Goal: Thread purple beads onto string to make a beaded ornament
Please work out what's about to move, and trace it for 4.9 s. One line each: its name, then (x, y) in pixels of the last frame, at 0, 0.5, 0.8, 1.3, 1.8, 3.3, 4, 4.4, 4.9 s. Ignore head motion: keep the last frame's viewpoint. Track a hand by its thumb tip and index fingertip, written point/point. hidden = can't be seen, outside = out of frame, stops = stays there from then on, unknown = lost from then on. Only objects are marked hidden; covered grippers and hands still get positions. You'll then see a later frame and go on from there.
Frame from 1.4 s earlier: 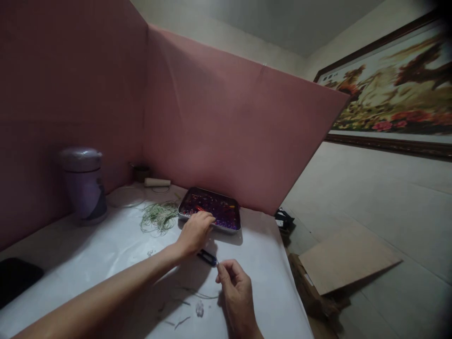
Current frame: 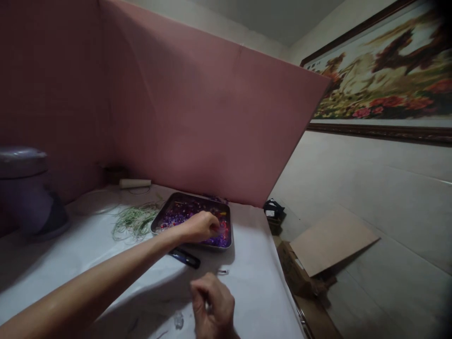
light green string: (178, 305) (174, 302) (173, 302) (172, 303) hidden (170, 298) (167, 303) (166, 304) (177, 304)
red lighter: (220, 227) (225, 249) (230, 270) (221, 268) stops
left hand: (215, 235)/(217, 235) (216, 243)/(220, 246) (225, 264)/(220, 267) (212, 208)/(214, 209) unknown
right hand: (196, 290)/(189, 294) (186, 309)/(179, 312) (186, 310)/(179, 314) (187, 307)/(181, 309) (188, 306)/(181, 307) (188, 298)/(182, 304) (188, 301)/(183, 304) (188, 300)/(183, 304) (198, 281)/(194, 289)

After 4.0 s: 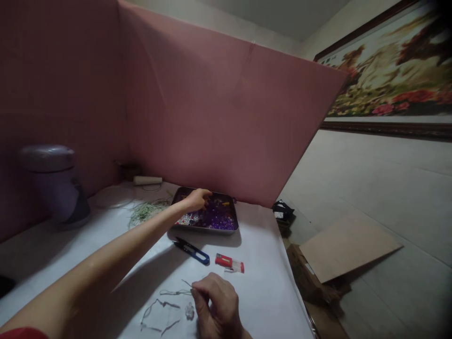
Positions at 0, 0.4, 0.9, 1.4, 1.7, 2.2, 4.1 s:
light green string: (180, 292) (178, 293) (188, 295) (194, 293) stops
left hand: (204, 203)/(212, 196) (212, 222)/(220, 218) (189, 203)/(196, 204) (190, 215)/(195, 215) (191, 218)/(196, 218) (186, 214)/(191, 214) (206, 216)/(205, 214)
right hand: (199, 292)/(194, 294) (200, 291)/(195, 295) (208, 275)/(204, 282) (217, 263)/(214, 270) (223, 258)/(220, 264) (223, 257)/(220, 262) (220, 259)/(217, 268)

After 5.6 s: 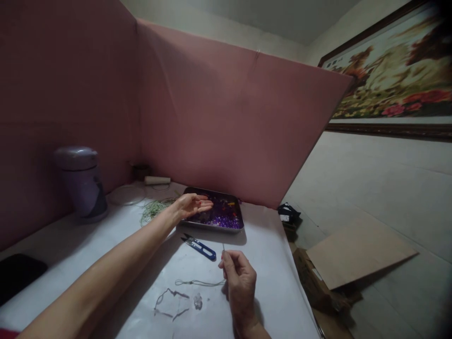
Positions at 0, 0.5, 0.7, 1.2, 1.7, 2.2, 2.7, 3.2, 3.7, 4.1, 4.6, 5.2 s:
light green string: (206, 283) (205, 283) (205, 283) (205, 284) (205, 283) (205, 283) (205, 283) (205, 283) (205, 284) (207, 283) (206, 287) (212, 290)
left hand: (202, 202)/(209, 198) (204, 205)/(209, 198) (205, 205)/(209, 200) (210, 202)/(207, 201) (208, 200)/(207, 200) (211, 202)/(209, 202) (204, 202)/(207, 200) (204, 201)/(206, 200) (209, 217)/(215, 220) (217, 217)/(214, 218) (210, 218)/(210, 219) (198, 261)/(200, 258)

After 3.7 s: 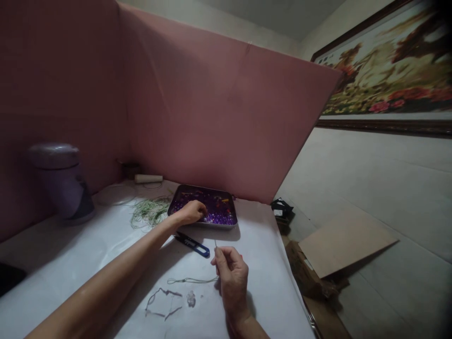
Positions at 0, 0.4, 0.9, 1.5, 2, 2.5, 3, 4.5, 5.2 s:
light green string: (198, 282) (200, 281) (199, 285) (204, 288) (200, 292) (202, 290) (200, 295) (195, 289) (195, 290)
small bead: hidden hidden hidden (191, 256) (196, 264) (191, 259) stops
left hand: (202, 215)/(208, 217) (211, 215)/(207, 215) (202, 215)/(203, 217) (190, 259)/(192, 257) (194, 268)/(198, 262) (192, 260)/(190, 262) (189, 269)/(190, 262) (192, 263)/(193, 260) (191, 265)/(193, 261)
right hand: (218, 249)/(215, 259) (218, 249)/(216, 259) (217, 252)/(216, 260) (215, 258)/(214, 265) (208, 269)/(209, 281) (210, 266)/(211, 276) (210, 254)/(212, 264) (202, 273)/(204, 285) (201, 273)/(204, 287)

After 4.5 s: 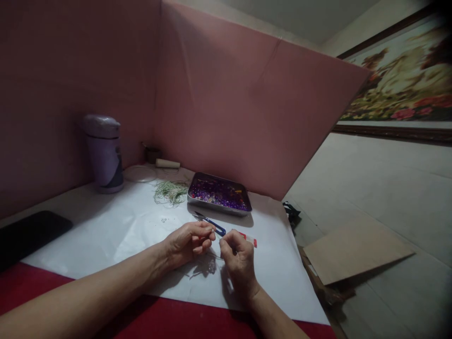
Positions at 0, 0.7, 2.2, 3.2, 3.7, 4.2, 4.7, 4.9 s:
right hand: (223, 241)/(225, 252) (222, 242)/(225, 253) (221, 242)/(223, 253) (219, 239)/(220, 247) (217, 239)/(219, 244) (217, 239)/(219, 238) stops

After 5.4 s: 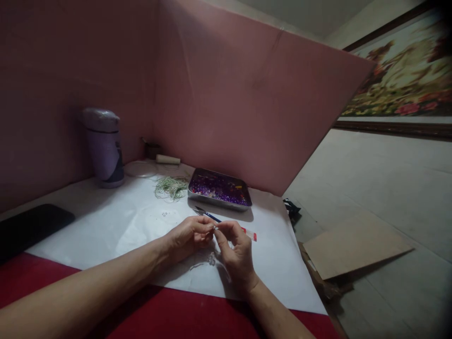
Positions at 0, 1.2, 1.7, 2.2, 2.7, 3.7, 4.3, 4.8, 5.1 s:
left hand: (216, 229)/(215, 230) (218, 228)/(214, 231) (217, 224)/(214, 229) (219, 226)/(212, 232) (220, 230)/(216, 232) (220, 223)/(211, 231) (219, 220)/(214, 225) (217, 225)/(216, 223) (217, 224)/(216, 225)

